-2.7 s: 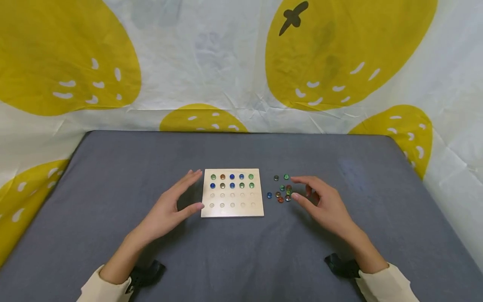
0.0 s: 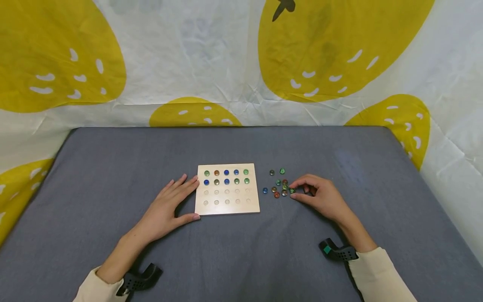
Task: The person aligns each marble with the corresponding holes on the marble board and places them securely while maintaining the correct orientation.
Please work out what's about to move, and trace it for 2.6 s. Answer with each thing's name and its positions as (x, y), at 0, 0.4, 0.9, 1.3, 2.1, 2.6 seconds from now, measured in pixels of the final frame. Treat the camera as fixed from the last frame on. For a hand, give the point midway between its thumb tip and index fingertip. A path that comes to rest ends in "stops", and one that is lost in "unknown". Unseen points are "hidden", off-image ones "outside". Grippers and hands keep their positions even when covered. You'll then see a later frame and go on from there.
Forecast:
green glass marble: (292, 190) (292, 191) (291, 180) (273, 181) (239, 184) (219, 188)
right hand: (296, 193) (296, 193) (296, 182) (277, 183) (242, 186) (222, 190)

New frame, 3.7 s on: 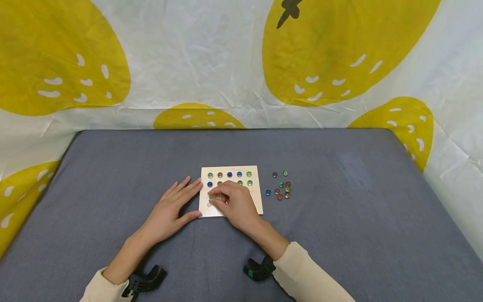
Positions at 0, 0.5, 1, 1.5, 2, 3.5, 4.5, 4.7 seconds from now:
right hand: (213, 198) (213, 199) (213, 197) (213, 196) (214, 194) (282, 176) (294, 194) (293, 195)

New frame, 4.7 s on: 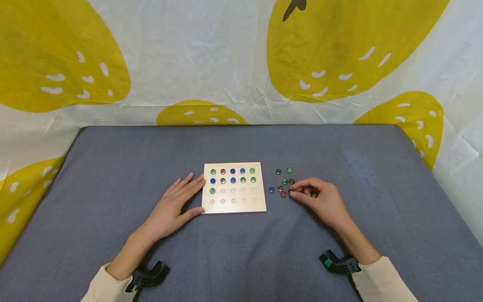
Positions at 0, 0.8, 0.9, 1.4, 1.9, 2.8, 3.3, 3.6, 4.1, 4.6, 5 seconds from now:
amber glass marble: hidden (291, 193) (291, 193) (291, 194) (290, 195) (290, 190) (276, 187) (268, 187) (247, 191) (233, 191) (226, 192)
right hand: (298, 192) (296, 194) (296, 194) (296, 196) (296, 197) (294, 192) (280, 190) (270, 190) (249, 193) (234, 194) (228, 194)

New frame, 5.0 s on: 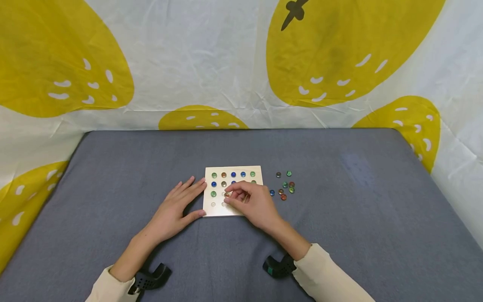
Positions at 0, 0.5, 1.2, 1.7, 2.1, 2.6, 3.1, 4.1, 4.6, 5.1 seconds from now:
right hand: (229, 197) (230, 198) (229, 197) (229, 195) (228, 194) (229, 193) (230, 193) (272, 180) (278, 191) (276, 194)

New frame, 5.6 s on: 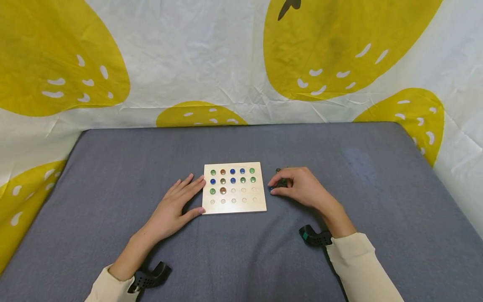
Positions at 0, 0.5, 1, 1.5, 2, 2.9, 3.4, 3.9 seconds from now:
blue glass marble: (271, 189) (270, 189) (269, 188) (265, 182) (254, 182) (235, 186) stops
right hand: (275, 190) (274, 192) (273, 191) (268, 186) (257, 185) (238, 188) stops

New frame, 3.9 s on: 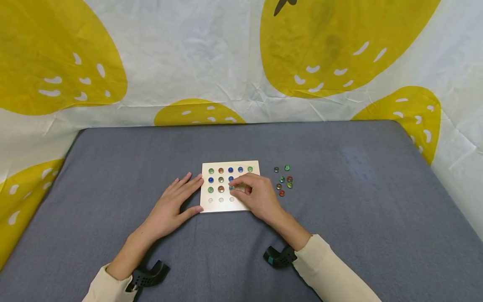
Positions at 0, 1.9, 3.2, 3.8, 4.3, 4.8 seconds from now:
right hand: (234, 189) (235, 187) (275, 174) (286, 183) (288, 194) (288, 196)

